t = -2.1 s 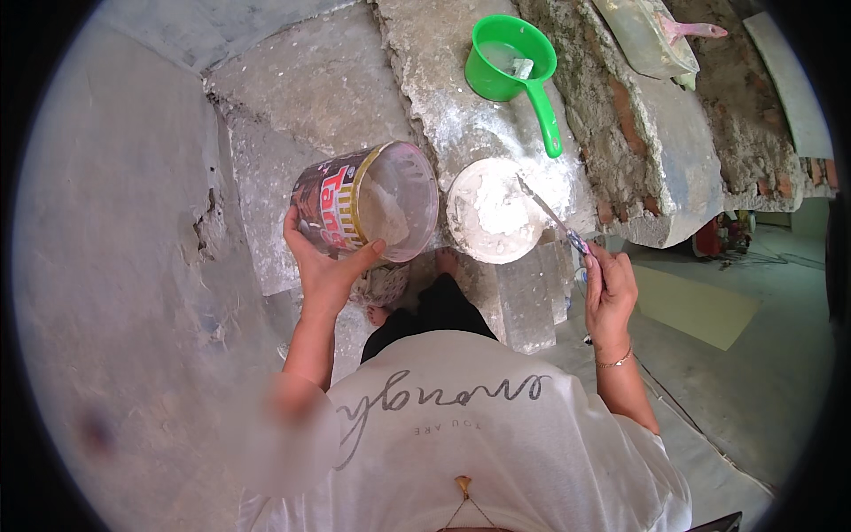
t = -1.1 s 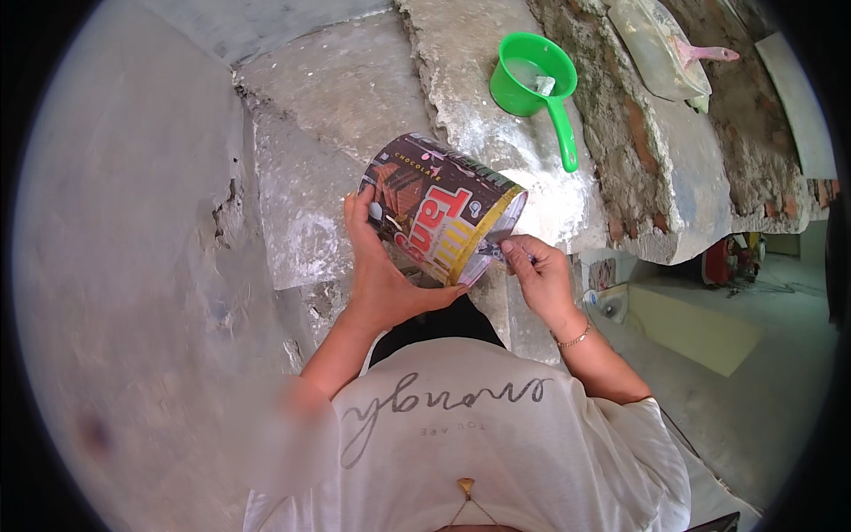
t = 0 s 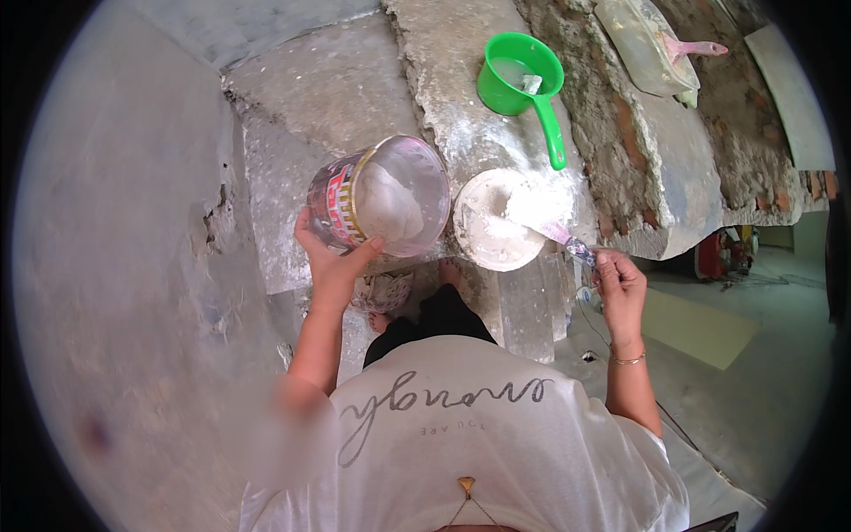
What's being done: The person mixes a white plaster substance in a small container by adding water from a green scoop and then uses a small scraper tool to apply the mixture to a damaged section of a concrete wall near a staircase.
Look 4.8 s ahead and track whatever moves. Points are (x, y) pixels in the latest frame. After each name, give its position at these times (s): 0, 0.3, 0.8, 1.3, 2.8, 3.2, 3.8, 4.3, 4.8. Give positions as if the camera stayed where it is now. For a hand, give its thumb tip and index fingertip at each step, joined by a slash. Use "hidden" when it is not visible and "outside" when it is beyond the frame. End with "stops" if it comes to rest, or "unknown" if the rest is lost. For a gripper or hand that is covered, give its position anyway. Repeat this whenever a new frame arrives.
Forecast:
Tango plastic tub: (379, 197) (382, 196) (368, 199) (403, 204) (437, 129) (705, 159) (714, 160) stops
putty knife with patterned purple handle: (558, 234) (552, 235) (548, 233) (450, 228) (496, 141) (769, 203) (763, 156) stops
left hand: (379, 240)/(309, 209) (360, 241)/(302, 211) (331, 240)/(304, 222) (356, 230)/(358, 211) (405, 209)/(311, 148) (338, 205)/(325, 174) (368, 222)/(361, 214) (376, 258)/(371, 250) (346, 298)/(340, 294)
right hand: (598, 258)/(590, 258) (582, 270)/(583, 259) (589, 267)/(585, 263) (497, 262)/(496, 247) (514, 156)/(496, 145) (769, 216)/(762, 207) (760, 196)/(750, 195) (596, 102)/(606, 99) (524, 80)/(523, 78)

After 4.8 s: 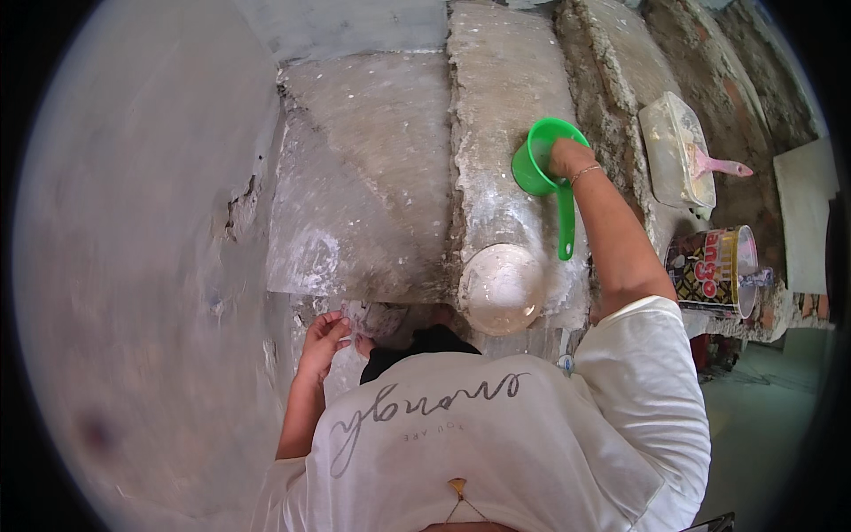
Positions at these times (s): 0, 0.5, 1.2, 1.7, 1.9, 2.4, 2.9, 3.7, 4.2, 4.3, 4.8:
small green-patterned scraper: (556, 165) (551, 159) (563, 165) (607, 218) (557, 301) (553, 298) (540, 284) (515, 303) (536, 293) (551, 284) (521, 294)
left hand: (346, 321)/(341, 315) (349, 324)/(343, 317) (341, 327)/(337, 320) (323, 328)/(320, 320) (321, 325)/(320, 318) (309, 328)/(308, 320) (312, 329)/(310, 321) stops
right hand: (558, 162)/(558, 159) (565, 154)/(566, 152) (576, 160)/(572, 150) (629, 213)/(626, 204) (579, 293)/(581, 289) (571, 295)/(573, 293) (555, 289)/(559, 282) (520, 314)/(522, 301) (538, 301)/(540, 296) (554, 292)/(559, 286) (523, 303)/(526, 297)

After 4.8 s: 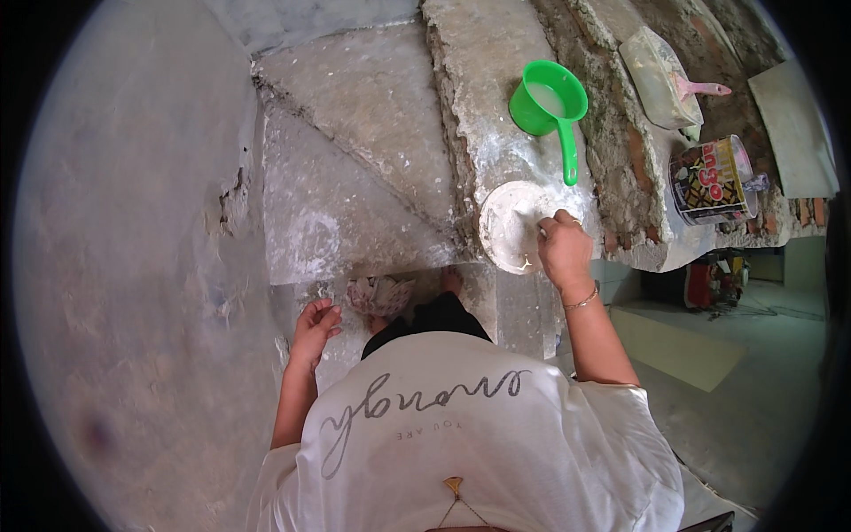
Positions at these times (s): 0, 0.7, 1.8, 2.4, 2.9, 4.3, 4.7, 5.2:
small green-patterned scraper: (540, 226) (524, 242) (563, 226) (532, 222) (541, 218) (523, 218) (526, 236) (544, 226)
right hand: (542, 237)/(544, 231) (536, 265)/(531, 253) (561, 216)/(566, 214) (536, 227)/(542, 220) (550, 227)/(553, 224) (536, 235)/(534, 230) (545, 258)/(541, 251) (545, 219)/(548, 216)

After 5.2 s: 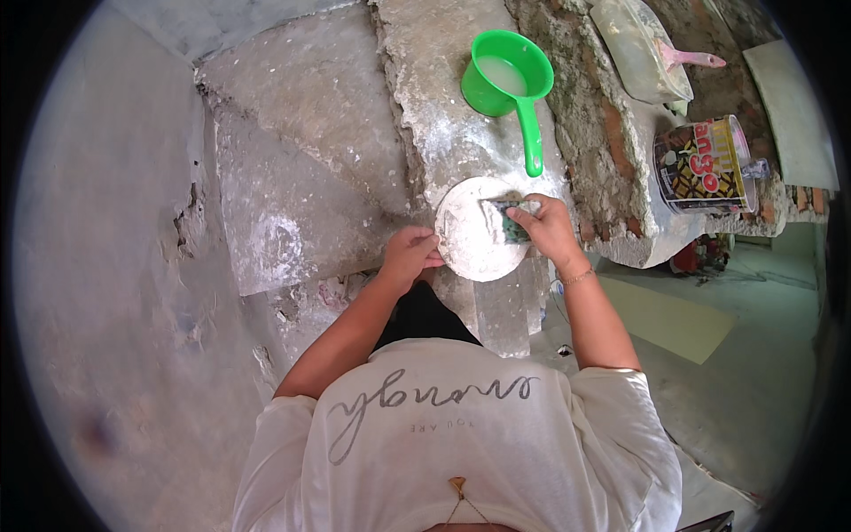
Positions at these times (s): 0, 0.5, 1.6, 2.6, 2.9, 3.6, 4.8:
green water scoop: (508, 78) (508, 78) (499, 69) (431, 200) (433, 204) (454, 207) (461, 210)
small green-patterned scraper: (511, 221) (497, 226) (504, 236) (521, 217) (522, 215) hidden (527, 214)
left hand: (436, 238)/(435, 234) (435, 239)/(433, 238) (501, 117)/(495, 141) (430, 281)/(416, 301) (433, 286)/(415, 306) (444, 293)/(428, 304) (436, 297)/(424, 296)
right hand: (512, 213)/(515, 209) (510, 254)/(508, 243) (512, 247)/(516, 244) (525, 216)/(532, 217) (522, 216)/(528, 214) unknown

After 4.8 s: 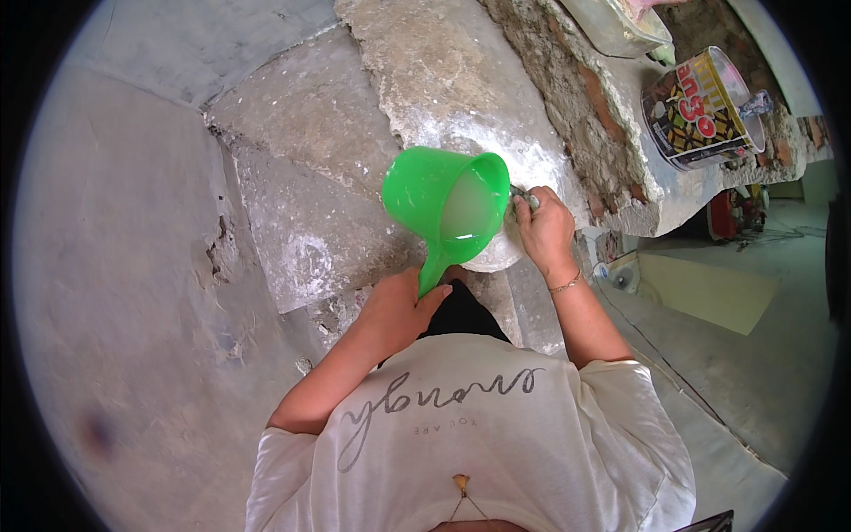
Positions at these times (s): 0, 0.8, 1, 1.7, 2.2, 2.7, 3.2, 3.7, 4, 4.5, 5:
green water scoop: (447, 205) (442, 137) (450, 106) (464, 70) stops
small green-patterned scraper: (524, 198) (503, 205) (495, 214) (491, 221) (481, 212) (487, 225) (505, 206) (481, 198) (487, 217) (476, 204) (471, 218)
round white mixing lid: (489, 231) (489, 231) (489, 231) (489, 231) (489, 231) (484, 223) (472, 209) stops
left hand: (438, 291)/(428, 292) (422, 201)/(415, 221) (438, 159)/(431, 181) (454, 90)/(456, 114) (414, 250)/(421, 251) (458, 255)/(460, 255) (439, 222)/(441, 223) (443, 218)/(445, 218) stops
right hand: (520, 199)/(528, 197) (512, 215)/(517, 209) (504, 224)/(507, 213) (499, 234)/(503, 224) (492, 228)/(490, 220) (506, 242)/(498, 227) (502, 200)/(503, 189) (485, 223)/(487, 212) (495, 230)/(494, 218) (486, 223)/(486, 212) (493, 231)/(481, 219)

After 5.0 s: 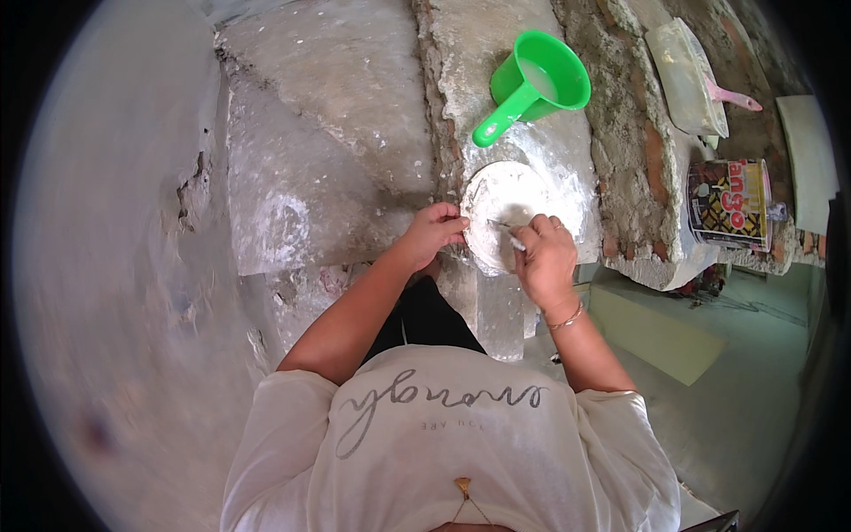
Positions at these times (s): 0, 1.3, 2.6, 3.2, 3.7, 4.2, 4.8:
small green-patterned scraper: (505, 229) (510, 199) (315, 216) (308, 194) (305, 191) (306, 191) (285, 199)
round white mixing lid: (508, 218) (465, 223) (297, 237) (294, 215) (291, 210) (292, 210) (283, 212)
left hand: (465, 218)/(467, 215) (423, 226)/(425, 218) (273, 250)/(274, 245) (275, 224)/(276, 222) (273, 219)/(269, 221) (271, 221)/(266, 223) (306, 246)/(261, 242)
right hand: (524, 248)/(517, 233) (529, 210)/(517, 191) (323, 218)/(318, 211) (315, 194)/(311, 191) (311, 191)/(307, 188) (310, 193)/(313, 185) (288, 205)/(292, 202)

